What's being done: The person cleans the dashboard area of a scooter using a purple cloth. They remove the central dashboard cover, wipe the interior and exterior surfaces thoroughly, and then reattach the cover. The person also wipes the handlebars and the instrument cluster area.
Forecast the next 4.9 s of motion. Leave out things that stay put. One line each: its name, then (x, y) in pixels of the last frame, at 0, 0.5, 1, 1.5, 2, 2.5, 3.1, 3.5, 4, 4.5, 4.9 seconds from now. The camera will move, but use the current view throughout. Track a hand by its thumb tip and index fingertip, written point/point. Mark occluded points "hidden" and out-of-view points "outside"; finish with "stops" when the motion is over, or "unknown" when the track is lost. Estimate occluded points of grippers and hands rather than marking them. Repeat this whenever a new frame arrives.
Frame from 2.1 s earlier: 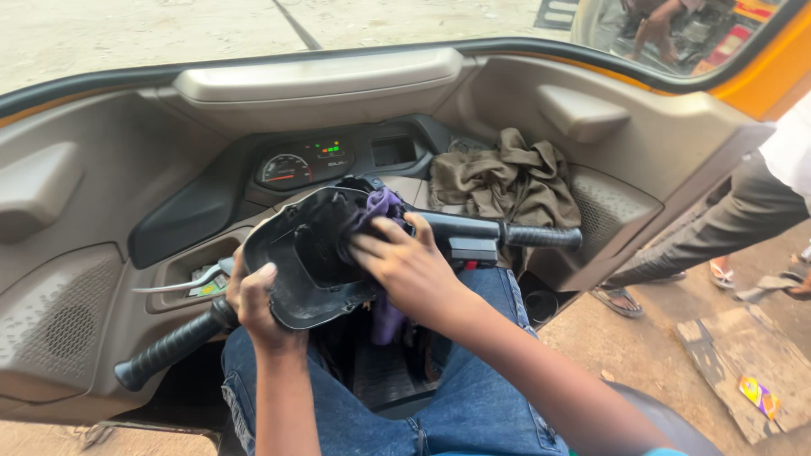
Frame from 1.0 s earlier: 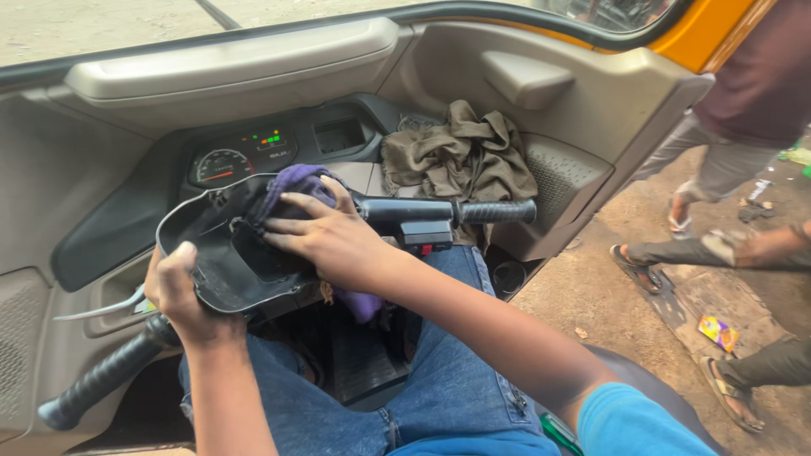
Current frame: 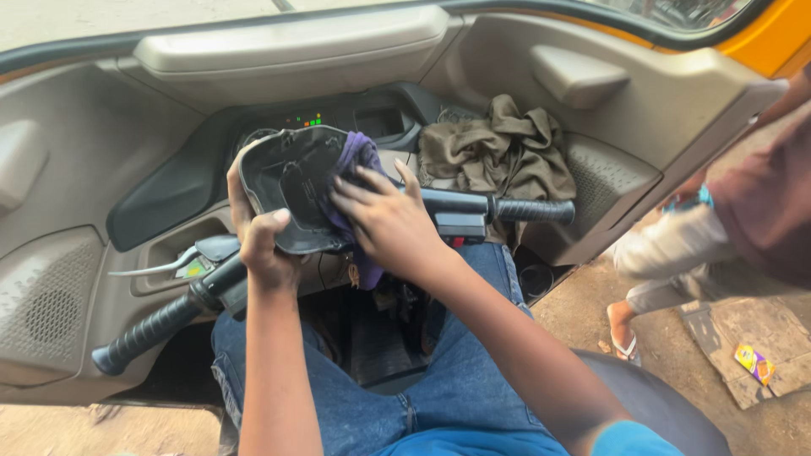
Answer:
black plastic handlebar cover: (299, 190) (329, 200) (325, 202) (324, 210) (321, 217) (328, 214) (331, 215) (332, 218) (331, 214) (335, 214) (327, 214)
purple cloth: (357, 196) (388, 210) (373, 206) (378, 226) (380, 227) (384, 231) (388, 230) (387, 231) (385, 228) stops
left hand: (279, 221)/(260, 145) (310, 234)/(285, 147) (303, 237)/(278, 156) (291, 245)/(277, 158) (287, 245)/(279, 159) (290, 240)/(285, 160) (298, 240)/(293, 162) stops
right hand: (359, 229)/(337, 197) (375, 212)/(330, 178) (372, 166)/(336, 119) (351, 144)/(332, 133) (344, 155)/(329, 139) (340, 162)/(337, 146) (345, 161)/(334, 145) (349, 160)/(332, 145) (354, 161)/(332, 148) (354, 169)/(335, 146) (344, 163)/(333, 145)

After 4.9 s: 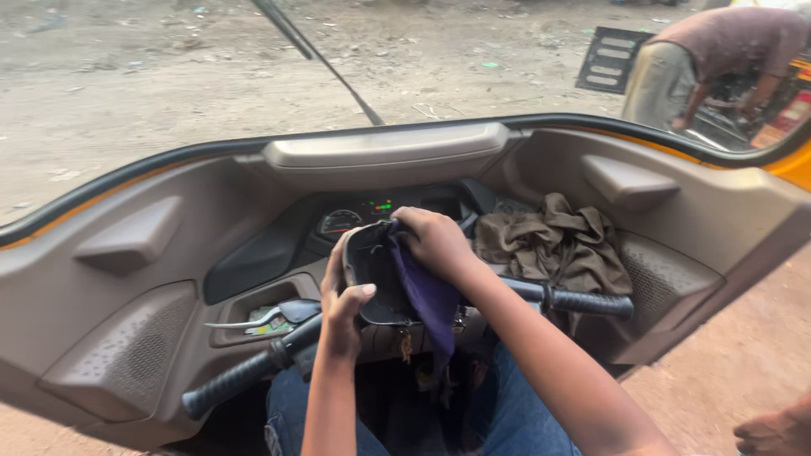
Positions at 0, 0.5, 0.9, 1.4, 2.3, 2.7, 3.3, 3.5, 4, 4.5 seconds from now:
purple cloth: (428, 291) (425, 285) (427, 286) (430, 285) (449, 210) (378, 233) (385, 248) (387, 252) (384, 249) hidden
left hand: (368, 289)/(364, 225) (367, 289)/(362, 226) (363, 292)/(362, 227) (363, 292)/(361, 227) (334, 274)/(344, 224) (339, 274)/(349, 229) (350, 277)/(360, 225) (350, 276)/(361, 225) (347, 276)/(360, 226) (341, 284)/(361, 235)
right hand: (403, 231)/(395, 215) (403, 232)/(397, 216) (404, 237)/(395, 220) (406, 227)/(395, 214) (484, 171)/(468, 171) (391, 216)/(374, 212) (386, 234)/(383, 223) (387, 233)/(380, 225) (382, 234)/(376, 225) (372, 232)/(385, 225)

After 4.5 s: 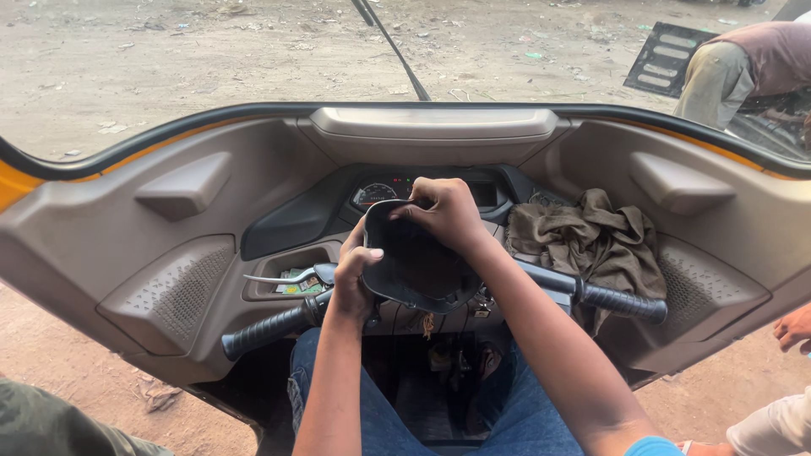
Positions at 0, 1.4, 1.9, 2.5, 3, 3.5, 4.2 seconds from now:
black plastic handlebar cover: (422, 256) (392, 255) (393, 254) (393, 257) (395, 259) (415, 264) (430, 244)
purple cloth: hidden (427, 221) (423, 217) (425, 225) (428, 226) (440, 225) (517, 227)
left hand: (375, 257)/(396, 212) (325, 249)/(349, 231) (324, 254)/(352, 235) (325, 255)/(347, 241) (328, 256)/(349, 242) (376, 281)/(399, 222) (390, 235)/(407, 186)
right hand: (405, 211)/(418, 205) (484, 287)/(490, 284) (483, 282)/(477, 291) (483, 289)/(475, 300) (482, 287)/(473, 301) (491, 281)/(499, 269) (588, 178)/(576, 175)

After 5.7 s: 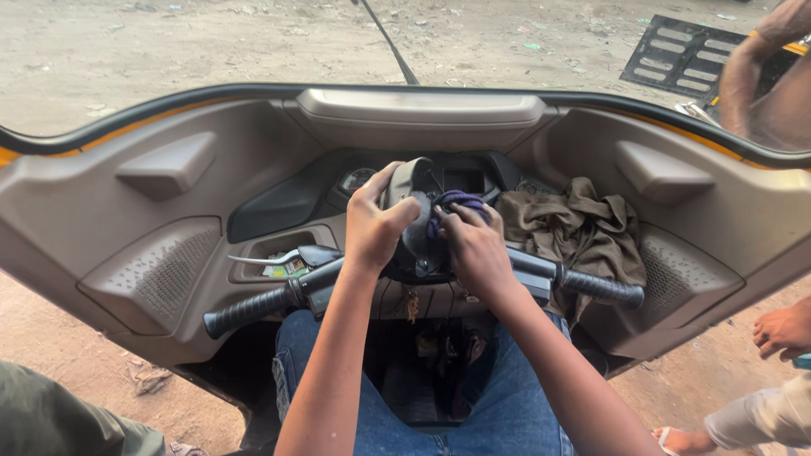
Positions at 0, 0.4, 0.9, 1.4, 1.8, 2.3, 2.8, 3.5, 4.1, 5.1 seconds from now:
black plastic handlebar cover: (416, 218) (424, 221) (429, 221) (433, 220) (439, 220) (439, 217) (439, 216) (440, 217) (441, 216) (425, 220)
purple cloth: (456, 206) (484, 213) (448, 200) (458, 207) (463, 205) (470, 198) (469, 200) (472, 209) hidden (487, 213)
left hand: (412, 207)/(416, 171) (421, 209)/(415, 168) (423, 217)/(417, 165) (434, 231)/(431, 169) (434, 236)/(440, 172) (438, 225)/(441, 166) (432, 221)/(438, 163) (435, 227)/(443, 168) (438, 231)/(447, 169) (412, 216)/(421, 165)
right hand: (453, 234)/(442, 218) (524, 185)/(510, 189) (447, 208)/(444, 190) (456, 210)/(449, 201) (456, 202)/(467, 205) (465, 202)/(466, 200) (468, 203)/(468, 196) (472, 213)/(469, 196) (472, 210)/(470, 192) (515, 191)/(507, 168)

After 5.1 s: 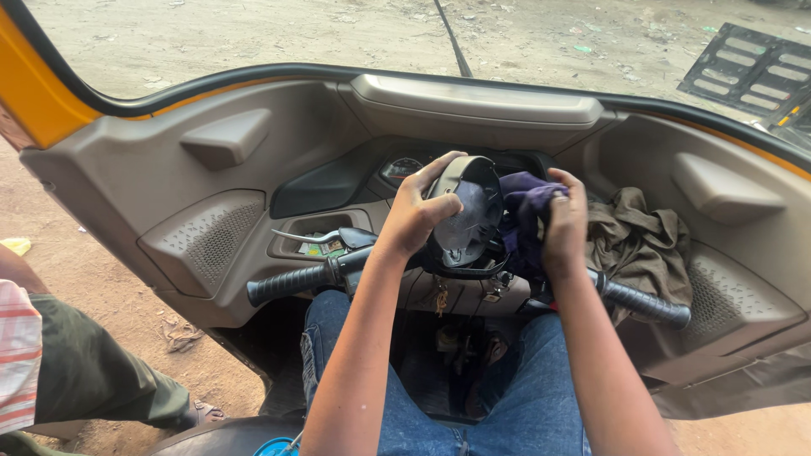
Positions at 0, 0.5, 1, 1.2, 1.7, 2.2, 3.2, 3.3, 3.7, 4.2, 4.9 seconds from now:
black plastic handlebar cover: (464, 213) (455, 206) (457, 212) (453, 216) (443, 224) (424, 222) (452, 226) (452, 223) (517, 181) (484, 224) (497, 239)
purple cloth: (525, 213) (491, 200) (535, 215) (489, 213) (508, 238) (506, 378) hidden hidden hidden hidden hidden
left hand: (453, 208)/(465, 156) (448, 189)/(449, 155) (440, 187)/(442, 164) (431, 194)/(426, 173) (412, 209)/(405, 173) (370, 221)/(379, 196) (406, 215)/(409, 188) (408, 212)/(410, 184) (473, 208)/(487, 160) (505, 291)/(529, 265) (485, 218)/(464, 185)
right hand: (556, 193)/(551, 168) (489, 228)/(494, 197) (571, 192)/(563, 171) (507, 212)/(497, 190) (516, 266)/(506, 244) (558, 328)/(536, 311) outside outside (615, 258)/(598, 225) (513, 230)/(516, 197) (506, 226)/(518, 183)

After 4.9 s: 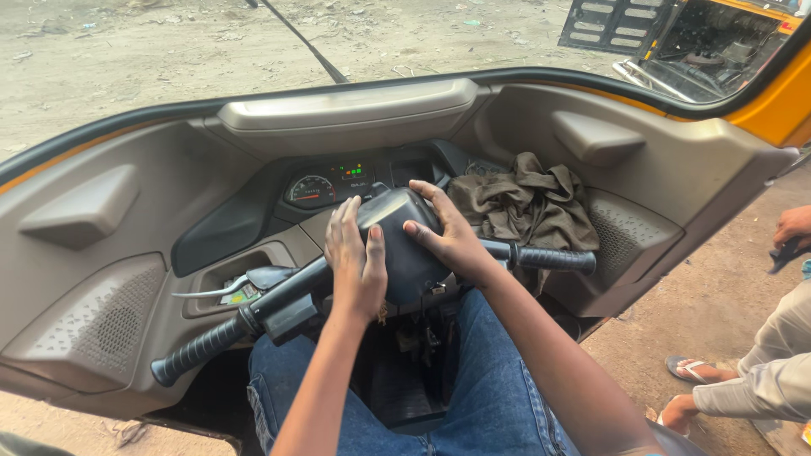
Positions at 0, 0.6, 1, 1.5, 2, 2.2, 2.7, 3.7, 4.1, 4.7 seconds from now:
black plastic handlebar cover: (399, 243) (404, 259) (367, 231) (388, 246) (387, 250) (392, 241) (389, 238) (372, 225) (374, 243) (373, 239)
left hand: (379, 227)/(355, 198) (362, 225)/(355, 235) (301, 214)/(320, 245) (365, 239)/(337, 247) (369, 209)/(358, 205) (374, 210)/(357, 194) (367, 200)/(354, 194) (380, 219)/(330, 194) (369, 205)/(336, 196) (359, 213)/(331, 192)
right hand: (402, 230)/(408, 184) (366, 185)/(361, 163) (400, 210)/(401, 176) (402, 192)/(389, 191) (404, 188)/(400, 189) (391, 217)/(398, 186) (384, 220)/(390, 183) (385, 203)/(395, 174) (377, 196)/(381, 188) (354, 151)/(365, 118)

